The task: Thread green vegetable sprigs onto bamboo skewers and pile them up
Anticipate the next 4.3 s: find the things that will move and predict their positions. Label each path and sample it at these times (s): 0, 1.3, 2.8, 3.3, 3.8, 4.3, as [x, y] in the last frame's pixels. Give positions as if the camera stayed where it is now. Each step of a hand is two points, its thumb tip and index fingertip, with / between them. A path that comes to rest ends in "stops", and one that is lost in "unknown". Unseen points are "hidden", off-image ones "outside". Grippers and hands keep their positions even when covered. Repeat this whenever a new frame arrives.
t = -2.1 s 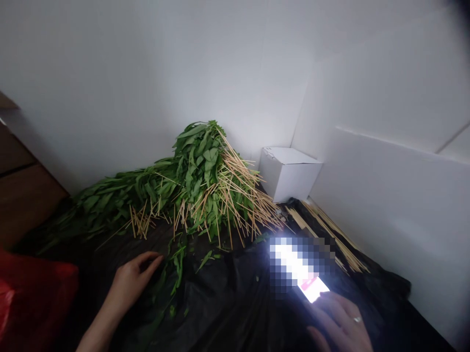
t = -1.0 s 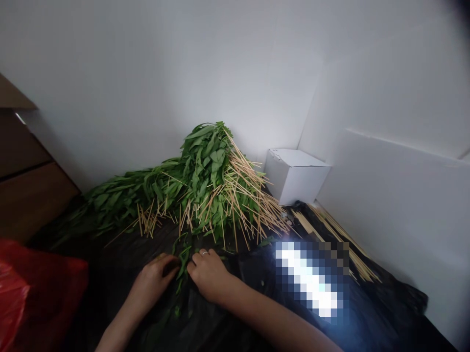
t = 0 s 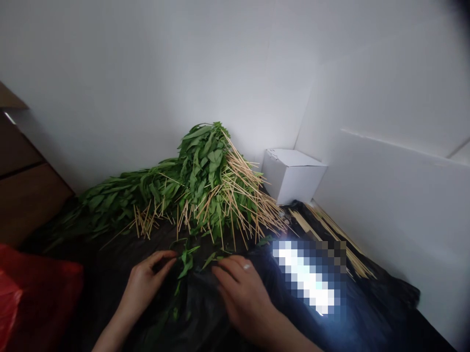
right hand: [220, 283]/[211, 270] [326, 309]/[319, 284] [326, 305]/[325, 277] [326, 305]/[325, 277] [325, 305]/[324, 277] [315, 289]/[314, 262]

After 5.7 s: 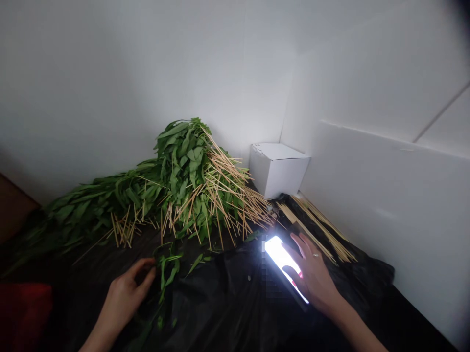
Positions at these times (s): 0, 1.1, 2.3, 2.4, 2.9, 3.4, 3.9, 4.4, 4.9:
right hand: [284, 265]/[281, 245] [280, 264]/[277, 245] [279, 264]/[276, 246] [279, 264]/[276, 247] [310, 279]/[304, 257] [308, 289]/[303, 266] [296, 275]/[292, 255] [281, 284]/[275, 256] [173, 268]/[168, 257]

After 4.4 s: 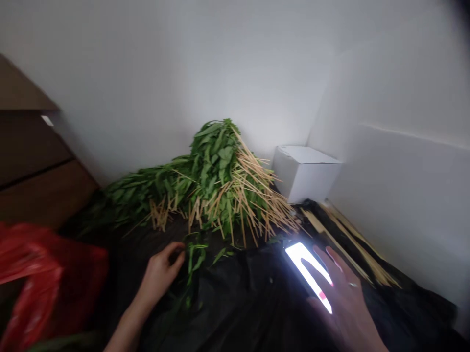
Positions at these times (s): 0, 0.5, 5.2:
right hand: [307, 289]/[302, 259] [201, 254]/[197, 243] [216, 222]/[216, 218]

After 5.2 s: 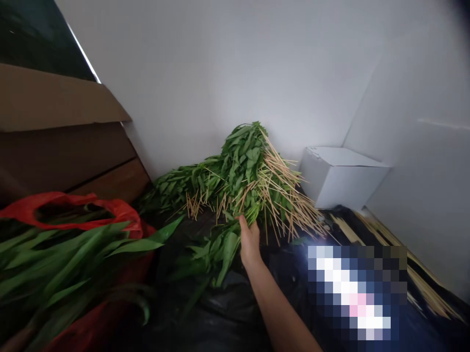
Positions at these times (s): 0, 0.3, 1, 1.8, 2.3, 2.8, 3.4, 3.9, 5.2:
bunch of leafy green sprigs: [219, 246] [224, 246] [217, 246] [222, 236] [215, 222] [203, 239] [206, 234] [216, 244] [217, 276]
right hand: [242, 215]/[242, 212] [248, 220]/[252, 214] [266, 233]/[275, 218] [245, 228]/[241, 230] [252, 223]/[246, 222] [227, 243]/[228, 243] [231, 239]/[232, 242] [242, 230]/[239, 231] [229, 241]/[225, 243]

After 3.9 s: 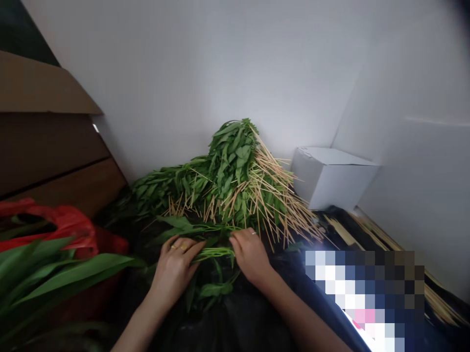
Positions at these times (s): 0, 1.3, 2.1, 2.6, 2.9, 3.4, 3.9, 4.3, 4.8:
bunch of leafy green sprigs: [202, 256] [202, 297] stops
single leafy green sprig: hidden [176, 211] [203, 232] [199, 231] [191, 239] [186, 237] [190, 237] [195, 233] [189, 240]
left hand: [198, 254]/[206, 244] [211, 249]/[209, 251] [194, 241]/[193, 233] [173, 240]/[176, 236] [203, 248]/[202, 257] [203, 253]/[197, 249] [199, 249]/[195, 246] [176, 241]/[172, 234] [198, 246]/[196, 252]
right hand: [233, 238]/[229, 239] [216, 252]/[212, 255] [211, 255]/[215, 264] [212, 257]/[216, 264] [211, 265]/[213, 265] [211, 262]/[209, 254] [206, 271]/[208, 281] [212, 262]/[212, 270] [210, 265]/[209, 269]

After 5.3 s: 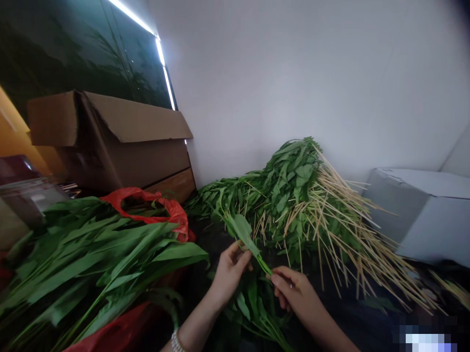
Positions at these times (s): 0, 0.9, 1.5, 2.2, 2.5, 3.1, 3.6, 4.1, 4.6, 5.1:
single leafy green sprig: [250, 244] [247, 228] [242, 239] [255, 246] [255, 247] [256, 251] [257, 246] [257, 254] [258, 255] [249, 257]
left hand: [255, 251]/[254, 245] [231, 240]/[234, 234] [233, 240]/[231, 248] [233, 241]/[235, 238] [239, 244]/[244, 238] [238, 250]/[242, 253] [231, 240]/[232, 239] [246, 253]/[248, 250] [246, 256]/[251, 256] [233, 249]/[236, 259]
right hand: [270, 273]/[265, 279] [287, 260]/[283, 259] [288, 259]/[285, 262] [303, 250]/[303, 265] [302, 249]/[304, 268] [296, 252]/[299, 271] [302, 249]/[304, 268] [296, 253]/[299, 272] [295, 253]/[297, 271] [277, 264]/[277, 276]

